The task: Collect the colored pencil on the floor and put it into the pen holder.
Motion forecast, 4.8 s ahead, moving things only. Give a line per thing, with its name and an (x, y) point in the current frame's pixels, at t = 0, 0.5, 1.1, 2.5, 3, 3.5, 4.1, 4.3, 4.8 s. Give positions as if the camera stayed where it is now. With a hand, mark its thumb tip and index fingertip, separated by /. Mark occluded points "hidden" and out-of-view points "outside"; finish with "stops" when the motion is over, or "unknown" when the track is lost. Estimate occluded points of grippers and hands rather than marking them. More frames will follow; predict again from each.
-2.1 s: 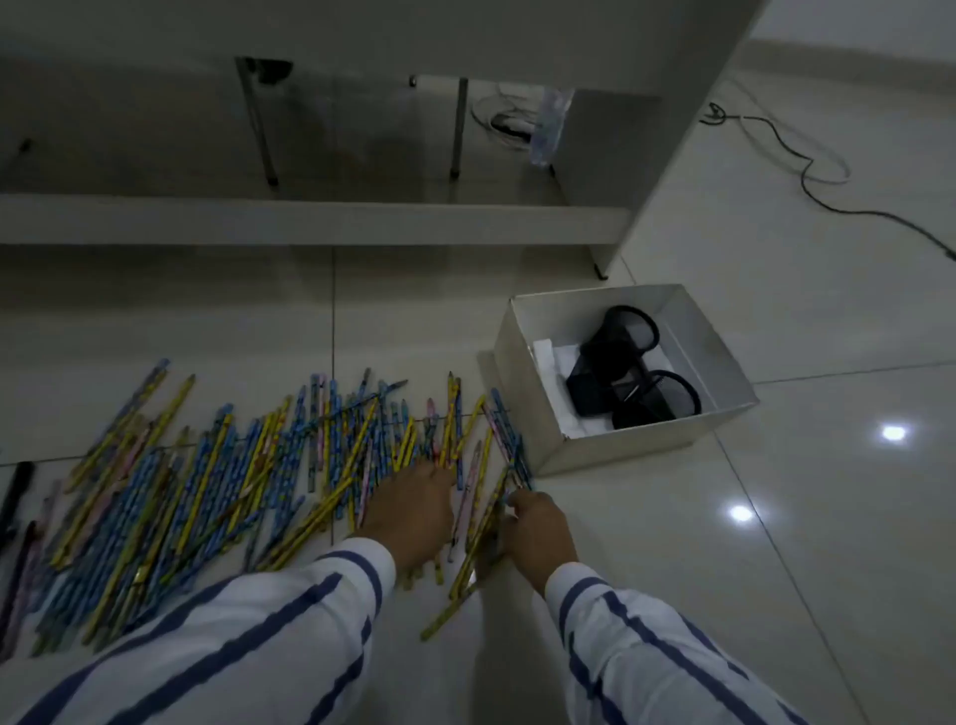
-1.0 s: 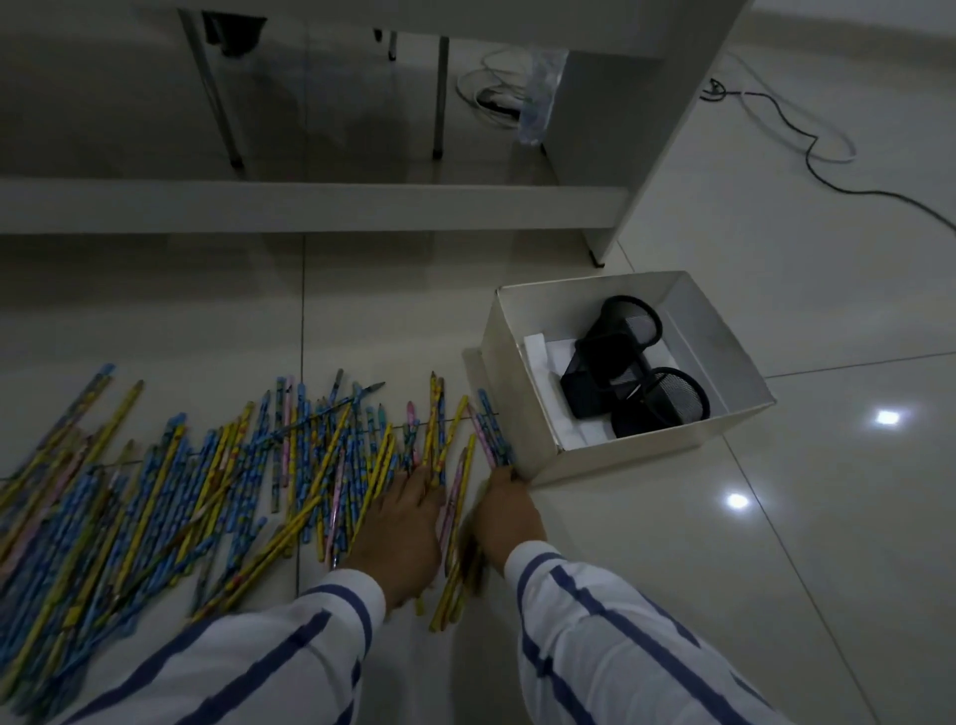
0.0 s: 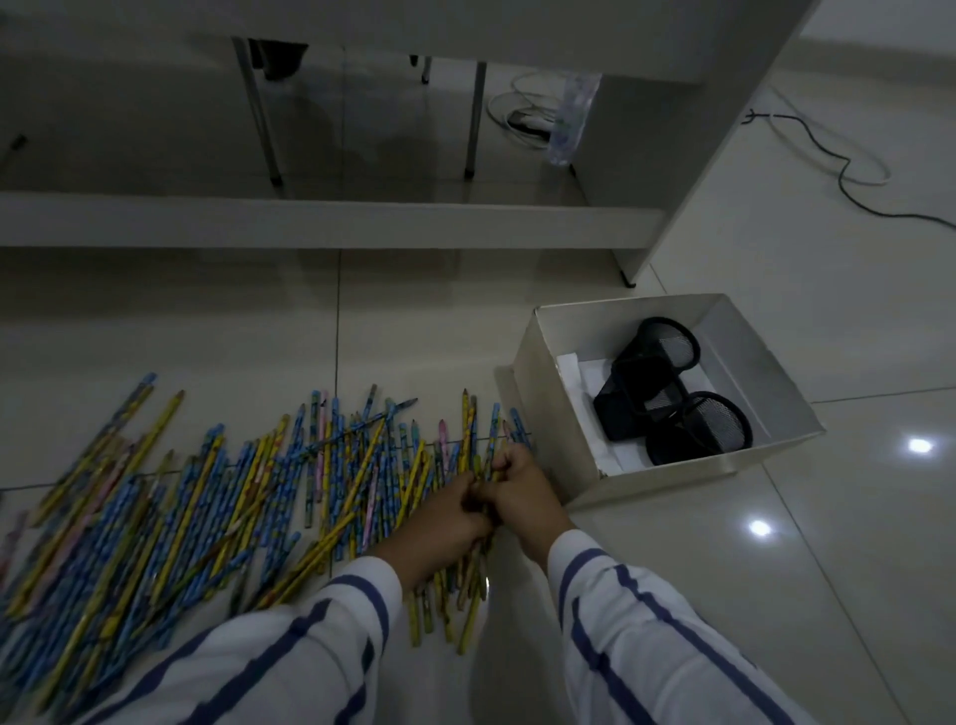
bunch of yellow, blue and pink pencils: (475, 501) (464, 495) (453, 502) (455, 509) (439, 498) (424, 497) (418, 506) stops
left hand: (505, 515)/(498, 500) (468, 479)/(467, 449) (453, 493)/(461, 483) (443, 512)/(430, 487) (442, 471)/(464, 476) (432, 492)/(433, 485) (425, 495)/(377, 475) (424, 498)/(388, 480) (424, 489)/(421, 486)
right hand: (472, 492)/(497, 470) (460, 467)/(484, 459) (439, 468)/(447, 475) (470, 506)/(482, 519) (426, 469)/(438, 472) (396, 463)/(419, 469) (434, 498)/(474, 475) (438, 492)/(456, 490) (449, 475)/(448, 480)

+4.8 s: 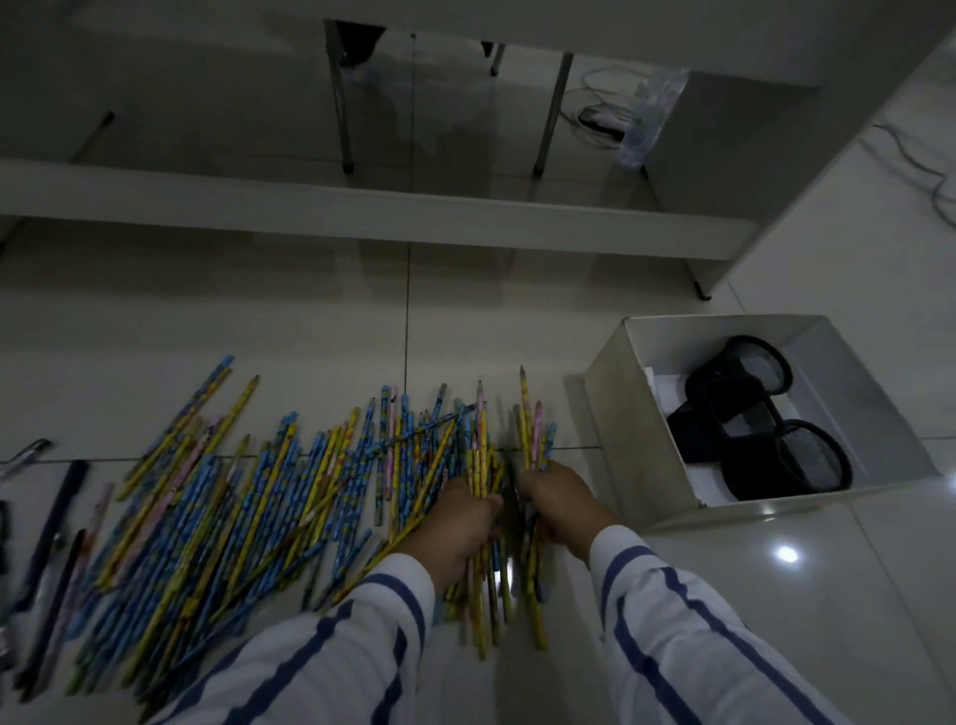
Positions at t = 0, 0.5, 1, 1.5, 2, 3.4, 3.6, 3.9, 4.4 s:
bunch of yellow, blue and pink pencils: (487, 508) (498, 458) (596, 350) (836, 244) (802, 275) (761, 323) (758, 325) (758, 323) (749, 323)
left hand: (497, 497)/(491, 493) (504, 439)/(526, 432) (607, 357)/(627, 336) (828, 282)/(853, 229) (804, 309)/(800, 258) (765, 353)/(772, 298) (762, 350)/(785, 287) (776, 331)/(782, 284) (756, 306)/(745, 277)
right hand: (522, 485)/(524, 492) (491, 449)/(487, 449) (600, 381)/(586, 386) (838, 263)/(817, 267) (805, 299)/(793, 296) (771, 348)/(759, 327) (765, 350)/(750, 319) (758, 346)/(743, 333) (751, 342)/(737, 338)

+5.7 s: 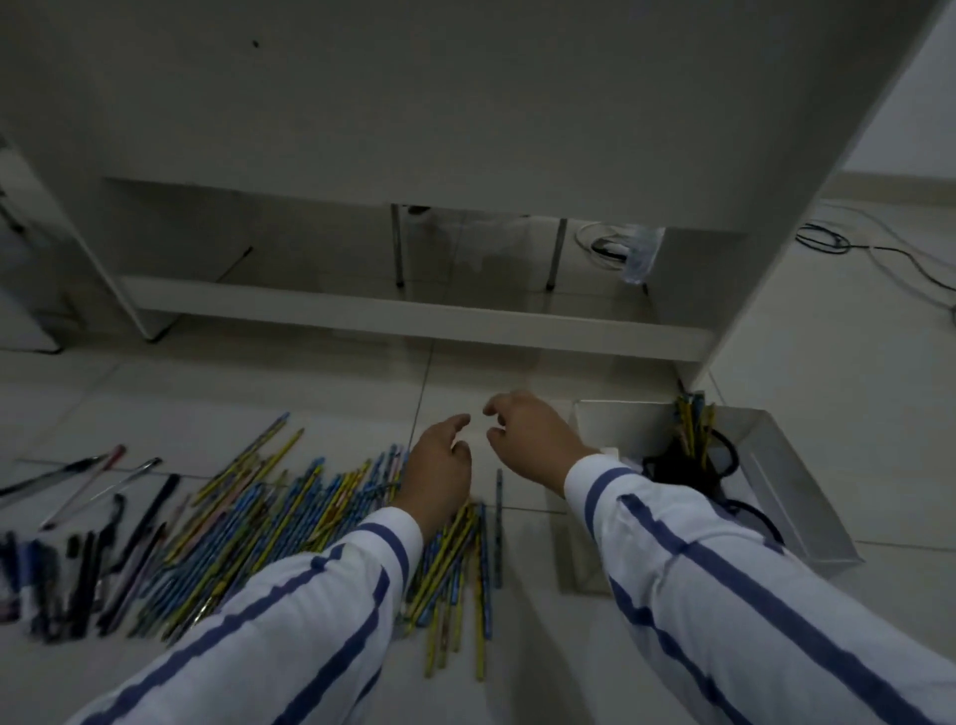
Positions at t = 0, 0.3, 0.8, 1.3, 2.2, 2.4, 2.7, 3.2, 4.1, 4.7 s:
bunch of blue and yellow pencils: (456, 576) (456, 576) (456, 569) (455, 569) (441, 560) (430, 532) (410, 507) (399, 538) (404, 541) (428, 529)
left hand: (460, 437)/(466, 410) (436, 506)/(448, 480) (437, 568)/(447, 525) (434, 566)/(444, 524) (436, 552)/(443, 521) (448, 543)/(444, 512) (422, 514)/(420, 506) (399, 528)/(385, 512) (405, 535)/(392, 521) (431, 515)/(429, 511)
right hand: (490, 423)/(482, 404) (477, 518)/(476, 503) (482, 560)/(481, 537) (452, 561)/(479, 552) (432, 545)/(435, 552) (418, 518)/(420, 525) (395, 494)/(409, 521) (446, 541)/(493, 541) (436, 535)/(444, 537) (421, 524)/(415, 523)

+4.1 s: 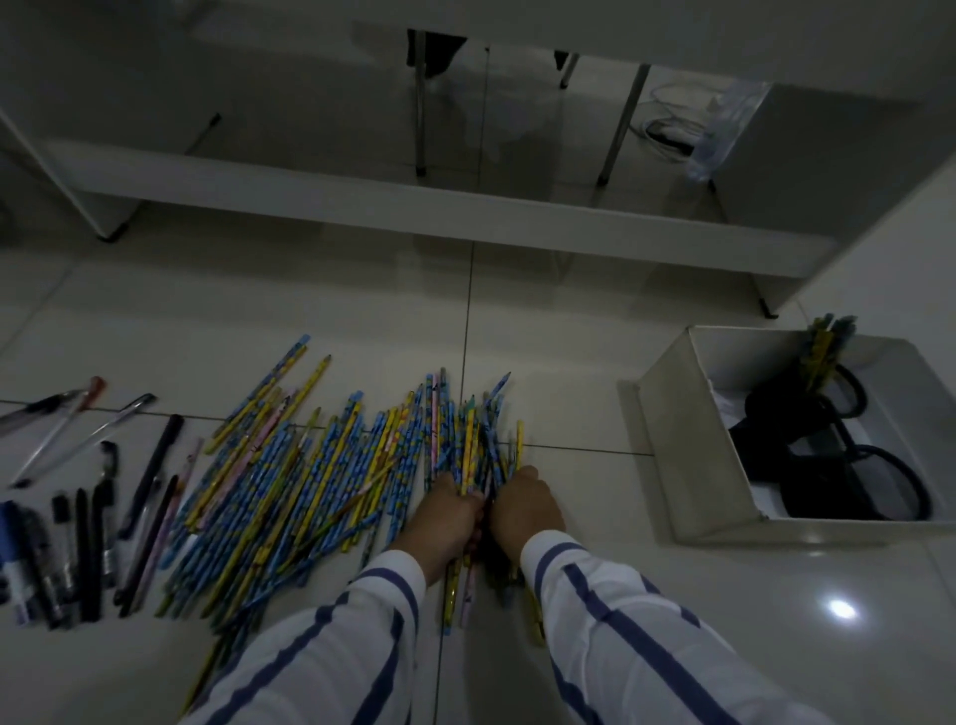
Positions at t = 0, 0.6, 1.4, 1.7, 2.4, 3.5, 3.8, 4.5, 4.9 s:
bunch of blue and yellow pencils: (478, 493) (522, 488) (716, 398) outside outside (915, 318) (881, 317) (910, 327) (895, 344)
left hand: (480, 488)/(456, 468) (517, 467)/(505, 459) (684, 343)/(704, 342) (905, 320)/outside (941, 309)/(941, 303) (873, 351)/(860, 330) (868, 354)/(844, 332) (863, 363)/(861, 341) (867, 370)/(856, 355)
right hand: (513, 485)/(518, 485) (513, 482)/(506, 480) (662, 397)/(635, 369) (887, 366)/(859, 324) (918, 326)/(901, 286) (862, 356)/(861, 346) (844, 368)/(805, 356) (855, 360)/(840, 350) (848, 382)/(832, 372)

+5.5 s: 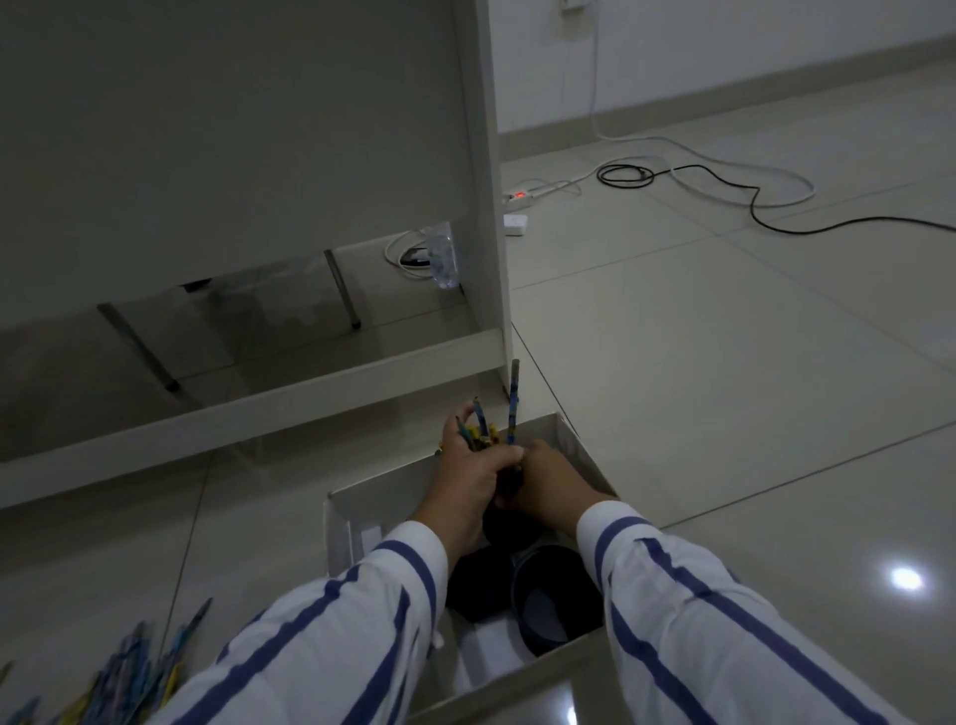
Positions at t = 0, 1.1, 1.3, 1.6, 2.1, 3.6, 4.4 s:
bunch of blue and yellow pencils: (490, 441) (493, 453) (494, 451) (486, 440) (470, 445) (469, 484) (469, 484)
left hand: (515, 456)/(483, 405) (488, 403)/(497, 402) (479, 429)/(493, 421) (475, 433)/(465, 413) (475, 446)/(445, 414) outside outside
right hand: (492, 491)/(493, 462) (486, 485)/(478, 435) (485, 480)/(480, 424) (486, 474)/(483, 427) (473, 489)/(482, 429) outside outside

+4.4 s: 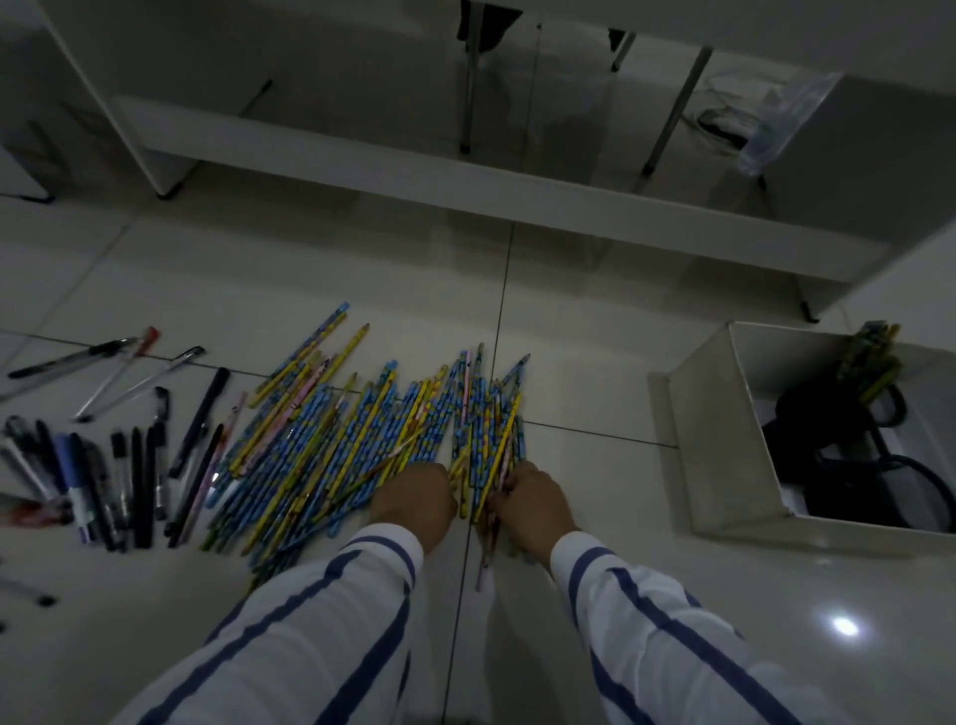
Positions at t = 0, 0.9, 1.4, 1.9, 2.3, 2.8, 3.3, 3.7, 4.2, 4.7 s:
bunch of blue and yellow pencils: (485, 471) (496, 446) (493, 450) (507, 446) (498, 446) (473, 439) (451, 444) (453, 441) (479, 440) (527, 428)
left hand: (445, 491)/(435, 495) (487, 414)/(478, 419) (481, 419)/(478, 440) (506, 439)/(514, 435) (503, 438)/(524, 433) (489, 447)/(506, 428) (457, 438)/(456, 430) (452, 443)/(458, 437) (484, 446)/(504, 432) (536, 429)/(540, 408)
right hand: (494, 487)/(507, 486) (500, 463)/(514, 452) (500, 452)/(502, 457) (502, 434)/(500, 436) (490, 422)/(487, 424) (464, 408)/(458, 429) (494, 452)/(509, 441) (487, 451)/(492, 461) (478, 446)/(477, 456) (533, 457)/(524, 467)

